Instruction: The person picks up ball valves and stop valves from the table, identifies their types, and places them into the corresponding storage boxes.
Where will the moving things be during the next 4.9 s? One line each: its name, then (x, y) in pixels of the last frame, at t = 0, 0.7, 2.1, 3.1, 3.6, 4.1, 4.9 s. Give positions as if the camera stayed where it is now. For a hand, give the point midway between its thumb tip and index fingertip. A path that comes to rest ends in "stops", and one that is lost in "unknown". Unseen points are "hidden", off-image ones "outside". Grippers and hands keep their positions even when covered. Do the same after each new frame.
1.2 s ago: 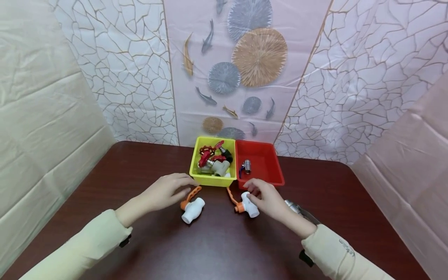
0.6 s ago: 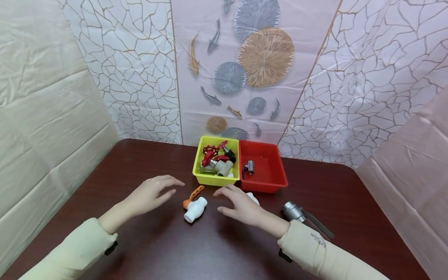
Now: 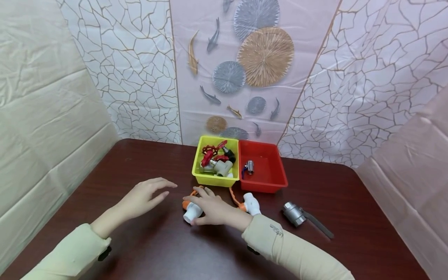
white ball valve with orange handle: (192, 210) (191, 206) (209, 209) (241, 184) (256, 175) (262, 172) (267, 168)
left hand: (178, 189) (172, 187) (177, 191) (220, 192) (242, 184) (252, 172) (255, 175)
right hand: (192, 209) (186, 209) (205, 208) (236, 182) (252, 172) (258, 168) (265, 164)

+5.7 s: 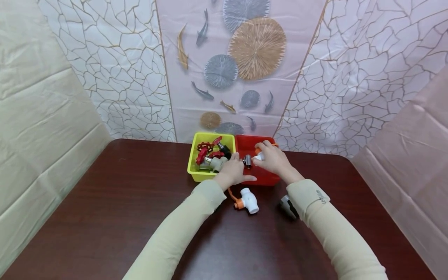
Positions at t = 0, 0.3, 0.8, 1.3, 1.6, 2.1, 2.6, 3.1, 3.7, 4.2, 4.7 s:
white ball valve with orange handle: (260, 155) (259, 155) (260, 158) (256, 160) (255, 160) (256, 161) (256, 162) (258, 163) (260, 164) stops
right hand: (259, 153) (257, 155) (259, 158) (255, 162) (254, 162) (256, 163) (255, 165) (256, 166) (259, 167) (267, 164) (273, 164)

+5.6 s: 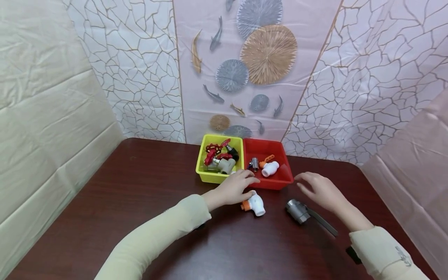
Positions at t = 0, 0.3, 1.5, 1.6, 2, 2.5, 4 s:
white ball valve with orange handle: (255, 205) (255, 205) (258, 206) (258, 206) (256, 207) (252, 210) (252, 213)
left hand: (261, 186) (259, 193) (269, 211) (269, 212) (266, 212) (261, 215) (261, 220)
right hand: (299, 182) (307, 190) (299, 201) (298, 201) (295, 198) (294, 180) (293, 170)

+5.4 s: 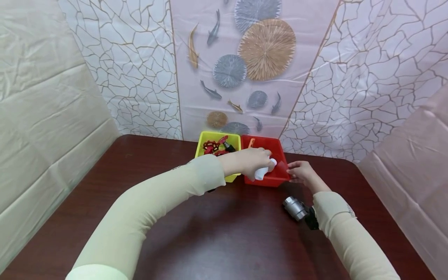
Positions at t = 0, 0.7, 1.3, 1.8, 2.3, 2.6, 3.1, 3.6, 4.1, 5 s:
white ball valve with orange handle: (260, 170) (265, 164) (263, 159) (259, 164) (258, 166) stops
left hand: (266, 176) (271, 165) (271, 165) (268, 167) (269, 170) (267, 171) (266, 171) (267, 170) (266, 170) (262, 172)

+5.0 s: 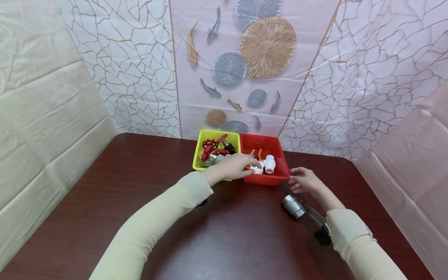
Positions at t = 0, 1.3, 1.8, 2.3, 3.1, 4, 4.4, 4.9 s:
steel ball valve with long dark handle: (295, 206) (295, 206) (295, 206) (290, 203) (289, 202) (299, 194) (303, 188) (302, 185)
left hand: (262, 171) (244, 192) (239, 195) (238, 196) (239, 194) (245, 179) (252, 169) (253, 164)
right hand: (293, 174) (293, 191) (291, 198) (287, 203) (288, 202) (296, 193) (300, 185) (298, 184)

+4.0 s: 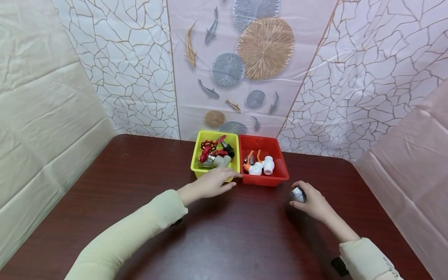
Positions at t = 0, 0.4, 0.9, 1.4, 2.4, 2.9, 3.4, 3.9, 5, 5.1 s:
steel ball valve with long dark handle: (298, 195) (302, 189) (301, 186) (299, 180) (272, 160) (262, 150) (257, 148) (255, 151) (250, 157) (250, 157)
left hand: (243, 180) (250, 171) stops
right hand: (295, 194) (299, 186) (297, 185) (296, 178) (271, 160) (261, 151) (257, 150) (256, 153) (250, 157) (250, 156)

